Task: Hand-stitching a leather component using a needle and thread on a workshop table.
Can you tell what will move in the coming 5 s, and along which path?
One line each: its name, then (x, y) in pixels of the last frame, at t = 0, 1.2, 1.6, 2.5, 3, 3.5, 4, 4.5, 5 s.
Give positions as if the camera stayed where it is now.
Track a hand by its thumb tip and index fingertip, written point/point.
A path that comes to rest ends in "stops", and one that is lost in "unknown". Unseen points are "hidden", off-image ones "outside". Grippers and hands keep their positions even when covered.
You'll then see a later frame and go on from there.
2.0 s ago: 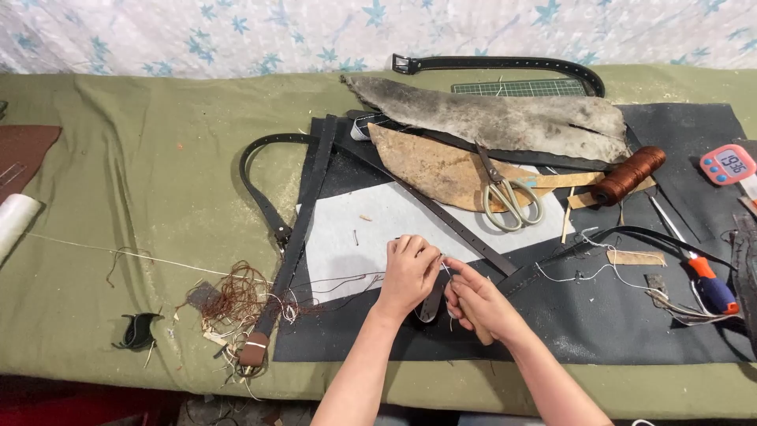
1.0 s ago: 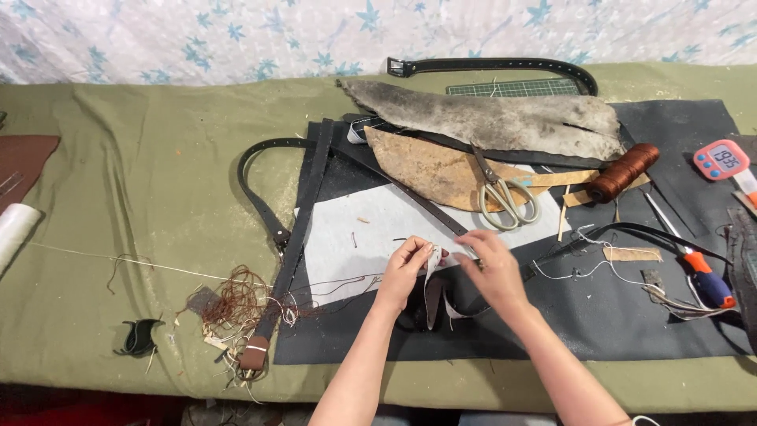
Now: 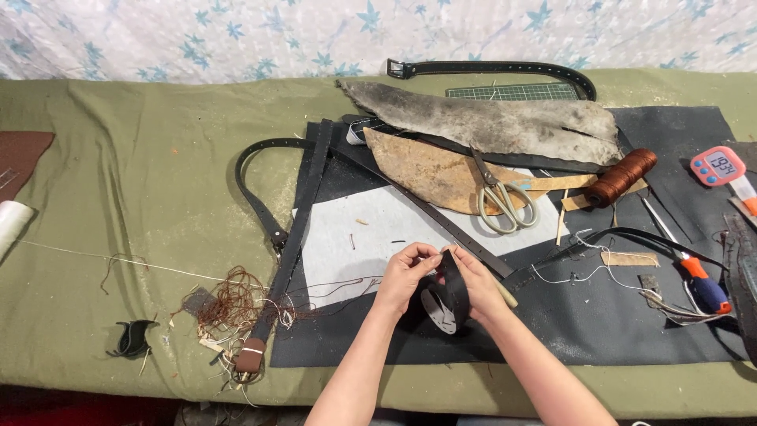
black leather strap with pale backing: (447, 296) (442, 299) (439, 303) (437, 304) (436, 305) (438, 306) (438, 306) (440, 306) (441, 313)
sewing needle with dark thread: hidden hidden (445, 265) (446, 265) (442, 266) (442, 266) (441, 266) (447, 264) (462, 266)
left hand: (448, 258)/(445, 255) (442, 264)/(438, 258) (442, 269)/(442, 269) (440, 269)/(440, 271) (439, 270)/(440, 272) (441, 272)/(441, 272) (440, 271)/(441, 269) (439, 272)/(440, 269) (444, 282)/(447, 280)
right hand: (449, 254)/(444, 259) (455, 258)/(448, 263) (456, 262)/(448, 264) (452, 261)/(449, 260) (450, 268)/(447, 266) (451, 265)/(445, 263) (449, 267)/(445, 267) (451, 264)/(448, 262) (476, 244)/(468, 247)

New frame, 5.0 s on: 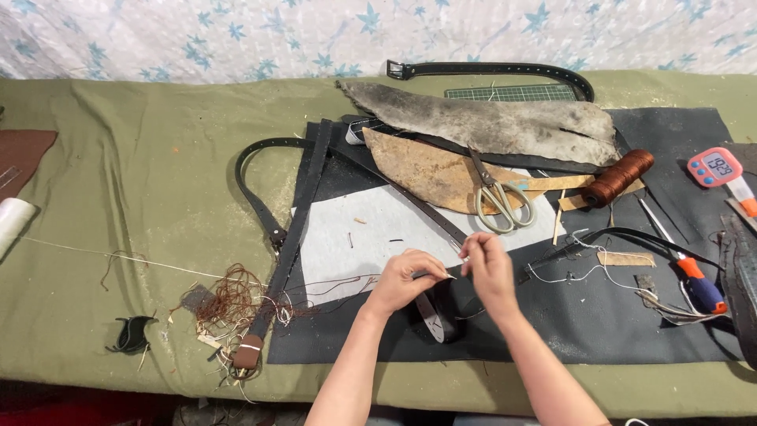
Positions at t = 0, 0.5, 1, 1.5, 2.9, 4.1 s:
sewing needle with dark thread: (460, 264) (441, 264) (441, 262) (446, 259) (439, 260) (447, 264)
left hand: (441, 279)/(444, 278) (436, 270)/(439, 271) (436, 268)/(438, 268) stops
right hand: (474, 243)/(466, 246) (446, 263)/(445, 263) (446, 264)/(443, 262) (459, 248)/(452, 252) (446, 262)/(443, 259) (450, 271)/(453, 276)

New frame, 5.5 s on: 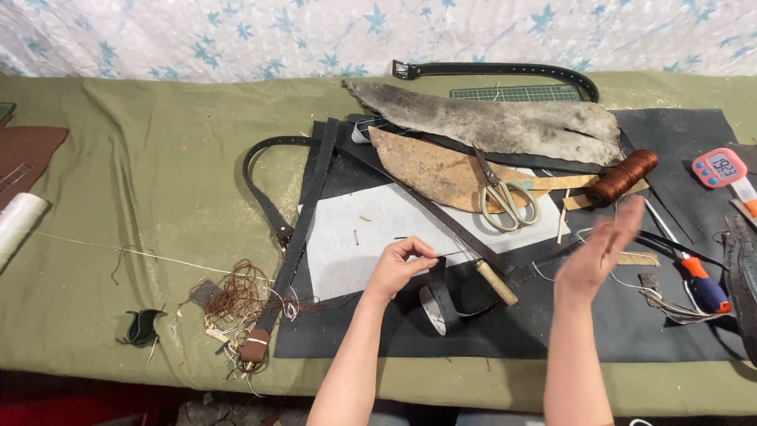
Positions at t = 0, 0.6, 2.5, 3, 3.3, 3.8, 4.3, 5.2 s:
black leather strap with pale backing: (440, 298) (420, 286) (430, 281) (437, 278) (434, 282) (423, 280) (430, 290) (432, 291)
wooden-handled awl: (492, 279) (492, 279) (492, 279) (489, 278) (487, 277) (541, 292) (471, 245) (481, 291)
left hand: (436, 261)/(431, 259) (401, 236)/(392, 230) unknown
right hand: (615, 225)/(641, 202) (591, 256)/(597, 216) (443, 232)/(437, 231) (449, 231)/(441, 229) (471, 255)/(477, 243) (535, 303)/(526, 288) (456, 254)/(453, 236) (462, 258)/(449, 241)

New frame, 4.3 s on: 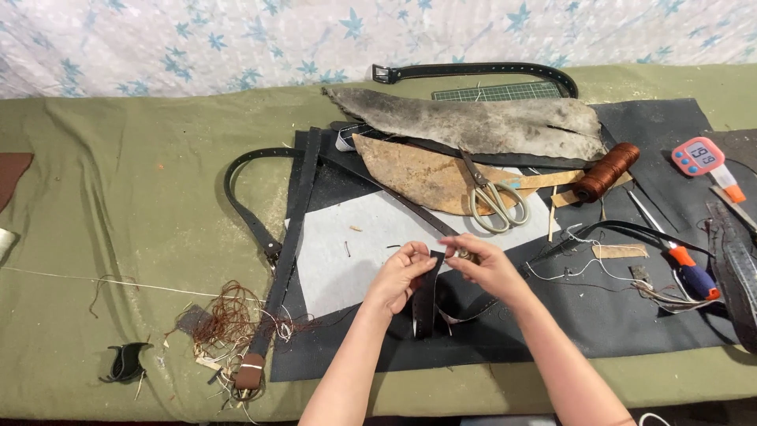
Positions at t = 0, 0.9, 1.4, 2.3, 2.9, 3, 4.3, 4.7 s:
wooden-handled awl: (465, 254) (478, 302) (479, 306) (477, 305) (463, 297) (462, 296) (449, 278) (454, 275)

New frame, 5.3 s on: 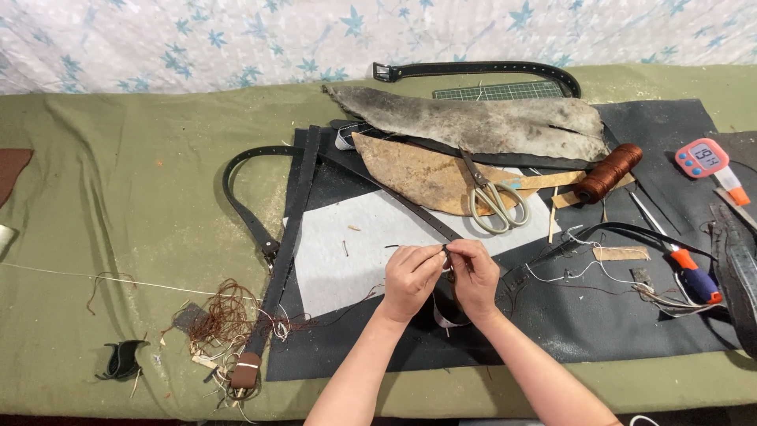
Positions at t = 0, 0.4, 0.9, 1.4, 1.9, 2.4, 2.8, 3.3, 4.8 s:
black leather strap with pale backing: (438, 306) (443, 309) (438, 302) (431, 292) (429, 297) (414, 293) (425, 299) stops
wooden-handled awl: (452, 277) (452, 275) (441, 265) (458, 265) (454, 271) (448, 268) (456, 308) stops
left hand: (443, 255)/(444, 258) (447, 259)/(448, 263) (431, 256)/(434, 256) (431, 250)/(434, 252) (436, 254)/(439, 255) (386, 234)/(387, 232) (420, 244)/(420, 239) (427, 251)/(424, 246) (423, 248)/(420, 249)
right hand: (454, 248)/(448, 247) (457, 253)/(452, 254) (441, 268)/(449, 254) (448, 261)/(446, 252) (443, 268)/(438, 260) (446, 265)/(434, 243) (441, 269)/(432, 242) (440, 267)/(432, 247) (438, 267)/(430, 248)

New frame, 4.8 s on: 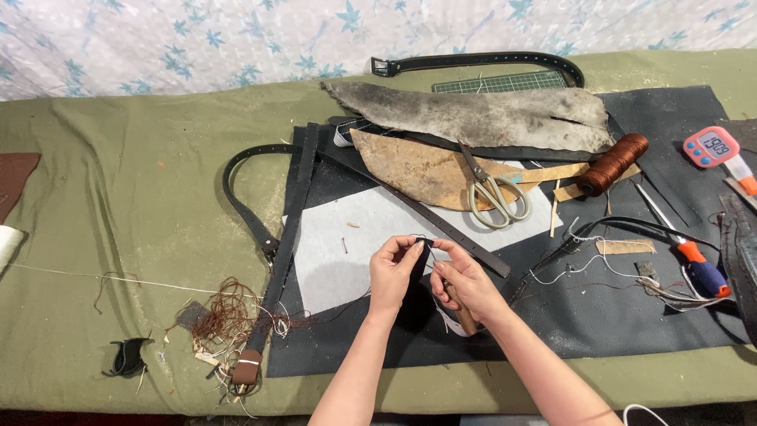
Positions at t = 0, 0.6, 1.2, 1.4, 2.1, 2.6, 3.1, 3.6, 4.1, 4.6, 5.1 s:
black leather strap with pale backing: (422, 298) (423, 298) (434, 303) (433, 303) (443, 306) (448, 308) (448, 308) (444, 305) stops
left hand: (422, 243)/(420, 244) (426, 246)/(424, 244) (428, 251)/(431, 252) (426, 250)/(430, 251) (433, 258)/(437, 258) (438, 259)/(437, 257) (438, 261)/(435, 259) (434, 259)/(429, 251) (432, 252)/(423, 243) (414, 249)/(422, 247) (435, 263)/(427, 255)
right hand: (438, 262)/(430, 243) (439, 261)/(431, 244) (442, 260)/(438, 251) (440, 258)/(437, 250) (449, 261)/(445, 254) (448, 262)/(446, 252) (447, 265)/(442, 261) (444, 265)/(439, 263) (434, 272)/(429, 271) (448, 260)/(442, 255) (448, 258)/(443, 251)

